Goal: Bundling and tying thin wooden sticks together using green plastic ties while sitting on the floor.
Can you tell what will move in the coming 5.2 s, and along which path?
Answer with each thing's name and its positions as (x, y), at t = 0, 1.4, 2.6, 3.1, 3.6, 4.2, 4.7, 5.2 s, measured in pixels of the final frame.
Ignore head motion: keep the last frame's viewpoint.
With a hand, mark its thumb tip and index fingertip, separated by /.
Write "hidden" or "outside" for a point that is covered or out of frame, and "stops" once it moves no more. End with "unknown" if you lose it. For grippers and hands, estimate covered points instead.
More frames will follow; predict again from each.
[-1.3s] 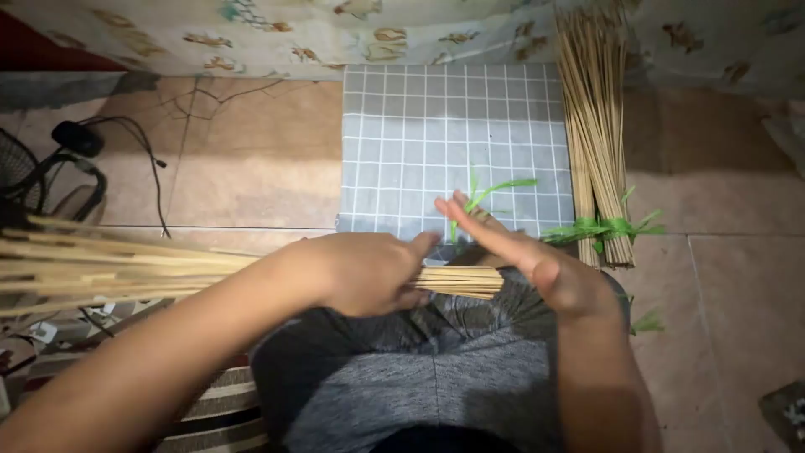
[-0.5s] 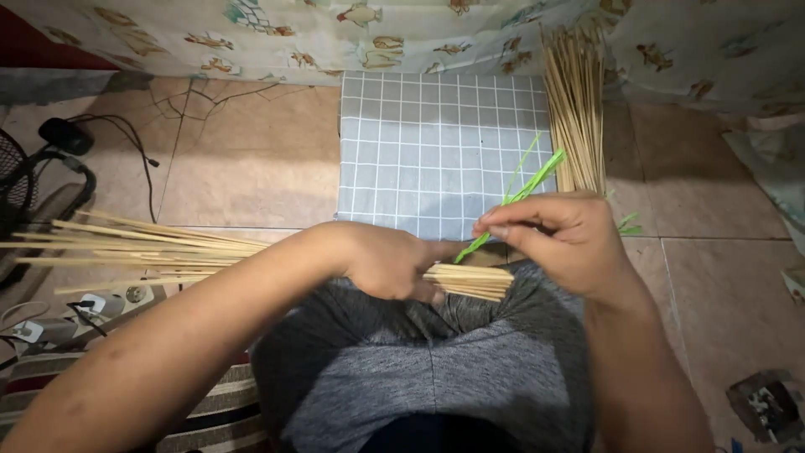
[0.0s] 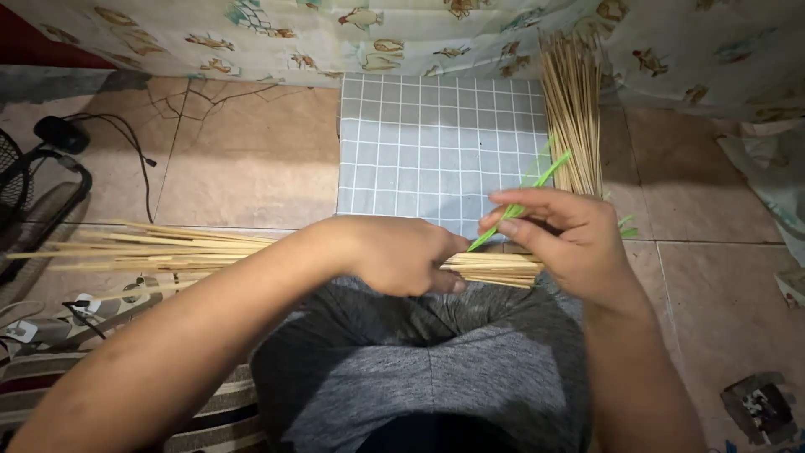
bundle of thin wooden sticks: (252, 254) (252, 242) (296, 276) (274, 252) (283, 270) (301, 288) (276, 268) (270, 284)
green plastic tie: (513, 210) (496, 283) (496, 309) (477, 287) (481, 279) (505, 346) (474, 281) (472, 263)
left hand: (456, 286)/(442, 281) (419, 286)/(430, 262) (442, 291)/(445, 290) (449, 264)/(437, 252) (445, 272)/(439, 261) (474, 324)/(472, 309) (445, 265)/(442, 253) (434, 258)/(424, 248)
right hand: (499, 230)/(492, 202) (539, 241)/(528, 240) (490, 296)/(483, 301) (537, 296)/(533, 298) (473, 337)/(472, 341) (511, 307)/(497, 308) (544, 349)/(536, 339) (475, 335)/(464, 330)

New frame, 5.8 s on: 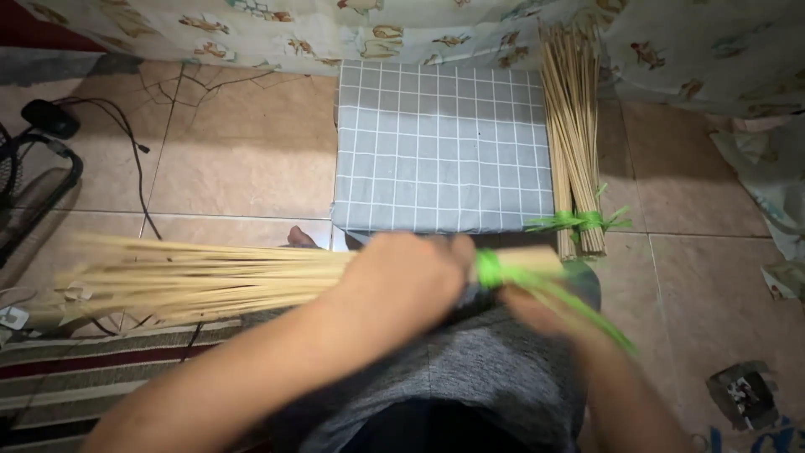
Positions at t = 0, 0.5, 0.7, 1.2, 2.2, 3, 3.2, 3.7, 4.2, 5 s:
bundle of thin wooden sticks: (302, 277) (297, 282) (283, 300) (257, 315) (411, 278) (418, 271) (414, 276) (411, 269) (419, 270) (427, 272)
green plastic tie: (488, 268) (495, 287) (465, 247) (465, 287) (470, 182) (461, 175) (462, 170) (471, 174) (487, 192) (474, 179)
left hand: (438, 256)/(441, 260) (460, 288)/(450, 274) (445, 268)/(431, 255) (439, 293)/(422, 277) (467, 165)/(472, 175) (451, 153)/(450, 164) (456, 153)/(455, 155) (451, 173)/(469, 148) (474, 164)/(454, 169) (479, 190)/(481, 182)
right hand: (495, 286)/(476, 284) (501, 269)/(487, 269) (475, 296)/(469, 298) (501, 306)/(492, 303) (523, 162)/(506, 173) (511, 163)/(482, 158) (481, 169)/(477, 151) (462, 173)/(452, 174) (473, 173)/(465, 178) (484, 164)/(484, 156)

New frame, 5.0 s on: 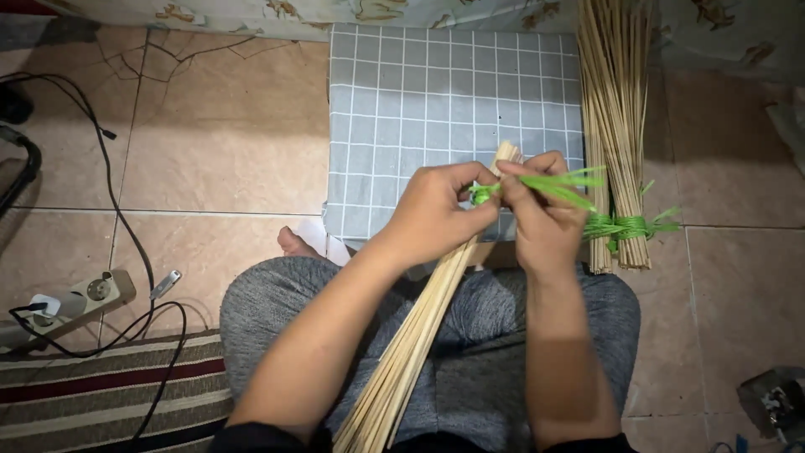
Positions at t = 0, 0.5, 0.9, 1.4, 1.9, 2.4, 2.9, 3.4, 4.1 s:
bundle of thin wooden sticks: (430, 302) (428, 301) (430, 304) (419, 297) (421, 294) (411, 296) (454, 298) (739, 185) (624, 116)
green plastic tie: (488, 193) (506, 189) (493, 206) (477, 194) (470, 194) (458, 194) (532, 179) (666, 365) (606, 266)
left hand: (494, 208)/(496, 197) (490, 197)/(495, 191) (475, 200)/(481, 217) (470, 185)/(477, 198) (456, 172)/(455, 182) (438, 168)/(431, 187) (428, 162)/(432, 153) (373, 153)/(397, 135) (411, 161)/(421, 143)
right hand: (500, 174)/(501, 163) (508, 172)/(527, 134) (513, 192)/(541, 141) (474, 195)/(481, 189) (506, 197)/(496, 228) (500, 202)/(500, 213) (520, 206)/(507, 197) (668, 326)/(693, 335) (601, 200)/(633, 181)

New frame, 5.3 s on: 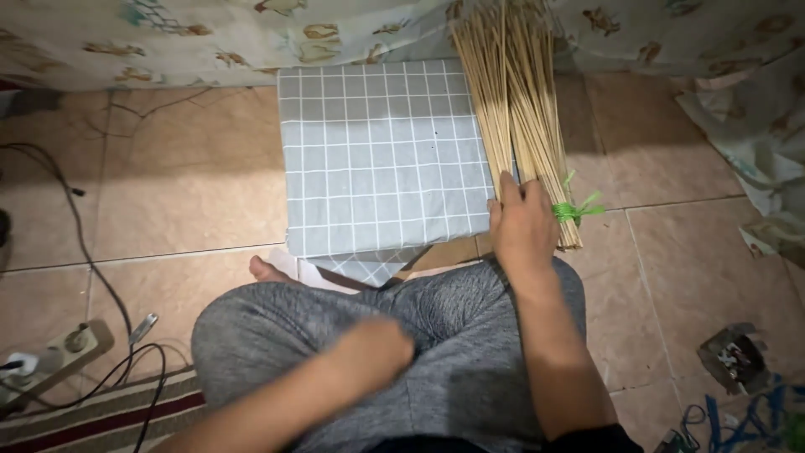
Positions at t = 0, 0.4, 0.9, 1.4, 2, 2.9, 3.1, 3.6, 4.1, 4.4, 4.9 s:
bundle of thin wooden sticks: (543, 132) (543, 132) (543, 132) (543, 132) (543, 132) (543, 132) (543, 132) (543, 132) (538, 129) (534, 121) (537, 162)
green plastic tie: (563, 211) (563, 211) (563, 211) (563, 211) (563, 211) (563, 211) (563, 211) (563, 211) (557, 237) (554, 252) (548, 276)
left hand: (393, 353)/(388, 355) (390, 411)/(381, 410) (394, 399)/(385, 401) (393, 398)/(389, 394) (398, 382)/(395, 380) (401, 375)/(399, 377) (416, 380)/(414, 382) (413, 376)/(412, 379) (421, 232)/(420, 231) (370, 186)/(391, 172) (379, 193)/(403, 187)
right hand: (494, 206)/(505, 174) (481, 204)/(502, 181) (486, 202)/(500, 178) (487, 201)/(500, 178) (488, 205)/(501, 182) (488, 203)/(500, 180) (487, 204)/(500, 180) (487, 201)/(499, 178) (536, 191)/(566, 166) (550, 195)/(577, 165) (567, 253)/(589, 215)

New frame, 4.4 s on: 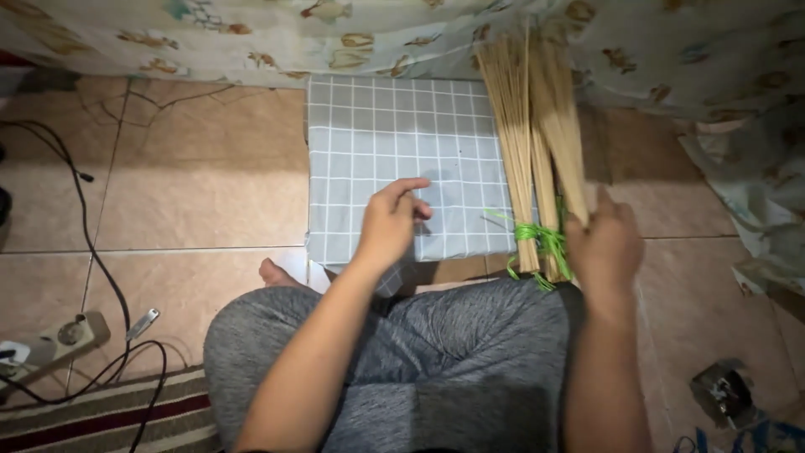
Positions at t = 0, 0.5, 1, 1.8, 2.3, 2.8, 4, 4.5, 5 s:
bundle of thin wooden sticks: (566, 151) (576, 191) (423, 194) (383, 176) (354, 160) (363, 163) (378, 164) (363, 172) (380, 161)
green plastic tie: (576, 275) (573, 299) (491, 326) (448, 276) (413, 264) (414, 266) (403, 270) (412, 281) (418, 282)
left hand: (407, 196)/(427, 185) (418, 204)/(442, 201) (474, 226)/(491, 219) (410, 184)/(423, 168) (394, 164)/(393, 175) (398, 168)/(389, 174) (409, 162)/(403, 161) (356, 152)/(407, 139) (415, 175)/(428, 168)
right hand: (570, 222)/(598, 196) (590, 279)/(612, 245) (491, 281)/(486, 258) (458, 264)/(438, 219) (433, 263)/(428, 246) (434, 260)/(431, 260) (435, 305)/(450, 323) (558, 212)/(513, 219) (412, 278)/(393, 272)

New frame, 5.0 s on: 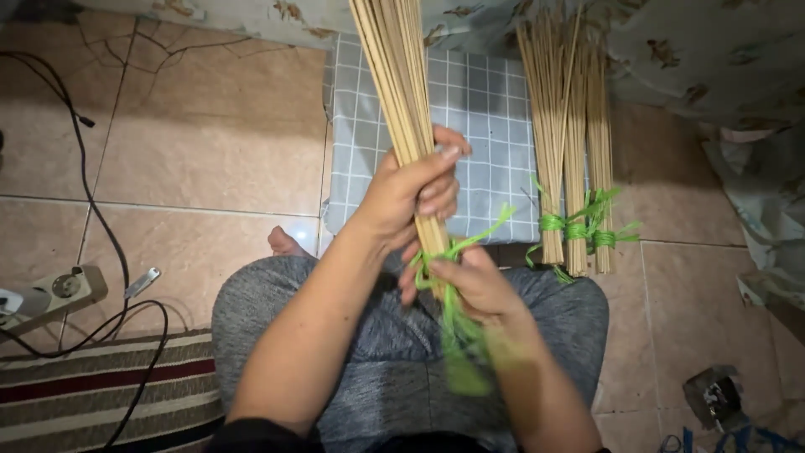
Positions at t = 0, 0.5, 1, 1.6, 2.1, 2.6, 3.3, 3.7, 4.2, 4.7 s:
bundle of thin wooden sticks: (410, 132) (348, 125) (346, 119) (363, 119) (308, 116) (401, 145) (370, 118) (375, 119) (380, 122) (380, 124)
green plastic tie: (440, 267) (455, 239) (461, 246) (441, 259) (534, 190) (518, 85) stops
left hand: (451, 151)/(464, 144) (382, 109)/(387, 107) (368, 97)/(381, 94) (395, 108)/(413, 103) (344, 95)/(356, 96) (431, 143)/(427, 169) (378, 159)/(353, 100) (385, 167)/(371, 123) (423, 172)/(386, 121) (428, 187)/(402, 136)
right hand: (434, 261)/(411, 253) (451, 265)/(462, 266) (719, 237)/(613, 196) (432, 239)/(408, 221) (543, 135)/(546, 133) (486, 163)/(506, 137) (452, 207)/(469, 179) (451, 207)/(466, 180) (454, 206)/(468, 179) (505, 216)/(517, 195)

